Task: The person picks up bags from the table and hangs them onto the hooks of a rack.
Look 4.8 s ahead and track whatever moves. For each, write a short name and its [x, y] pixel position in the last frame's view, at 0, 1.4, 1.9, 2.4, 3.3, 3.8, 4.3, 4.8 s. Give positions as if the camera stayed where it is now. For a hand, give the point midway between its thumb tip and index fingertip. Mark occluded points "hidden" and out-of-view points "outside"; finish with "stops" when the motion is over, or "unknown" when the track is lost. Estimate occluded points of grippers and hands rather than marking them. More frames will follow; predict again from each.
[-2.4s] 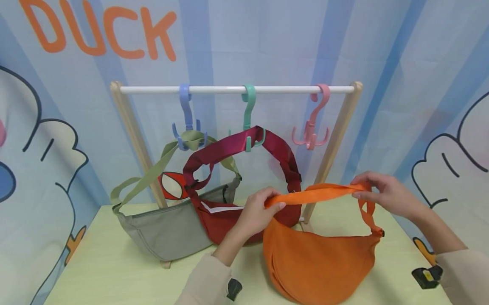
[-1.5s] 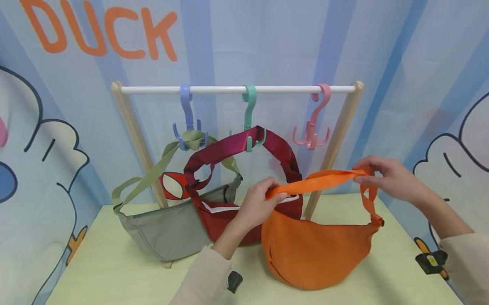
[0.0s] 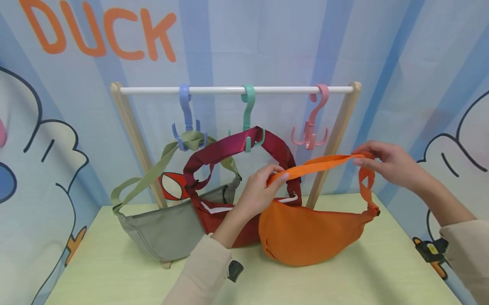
orange crossbody bag: [310, 235] [310, 224] [310, 219] [308, 216] [308, 213] [305, 211] stops
left hand: [283, 174] [285, 165] [285, 161] [284, 156] [285, 148] [284, 142] stops
right hand: [343, 159] [347, 147] [348, 141] [346, 135] [345, 126] [343, 122] [339, 123] [337, 123]

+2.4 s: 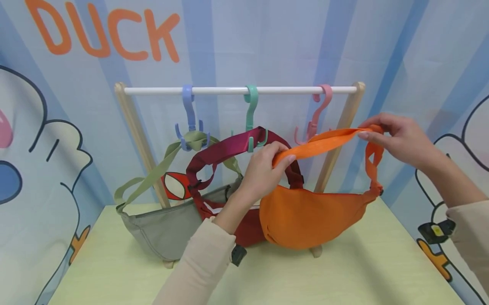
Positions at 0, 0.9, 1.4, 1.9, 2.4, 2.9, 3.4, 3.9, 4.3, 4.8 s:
left hand: [287, 156] [287, 148] [287, 143] [285, 141] stops
right hand: [350, 135] [349, 126] [347, 123] [343, 123] [340, 123] [336, 125] stops

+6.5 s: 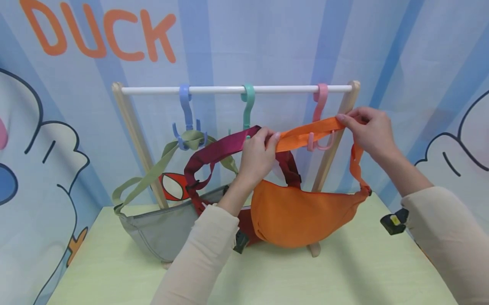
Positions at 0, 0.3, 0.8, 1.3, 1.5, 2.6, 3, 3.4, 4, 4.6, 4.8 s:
left hand: [275, 138] [276, 139] [276, 139] [276, 144] [276, 146] [277, 155] [279, 158] [280, 160] [280, 162] stops
right hand: [332, 121] [334, 121] [332, 121] [332, 125] [333, 126] [333, 130] [334, 132] [334, 134] [334, 136] stops

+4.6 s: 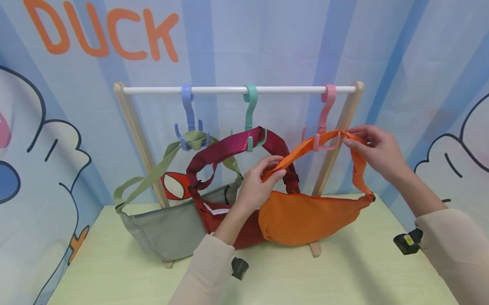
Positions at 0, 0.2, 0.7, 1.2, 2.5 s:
left hand: [280, 164] [279, 164] [274, 166] [269, 169] [246, 179]
right hand: [337, 138] [338, 139] [339, 140] [340, 141] [346, 149]

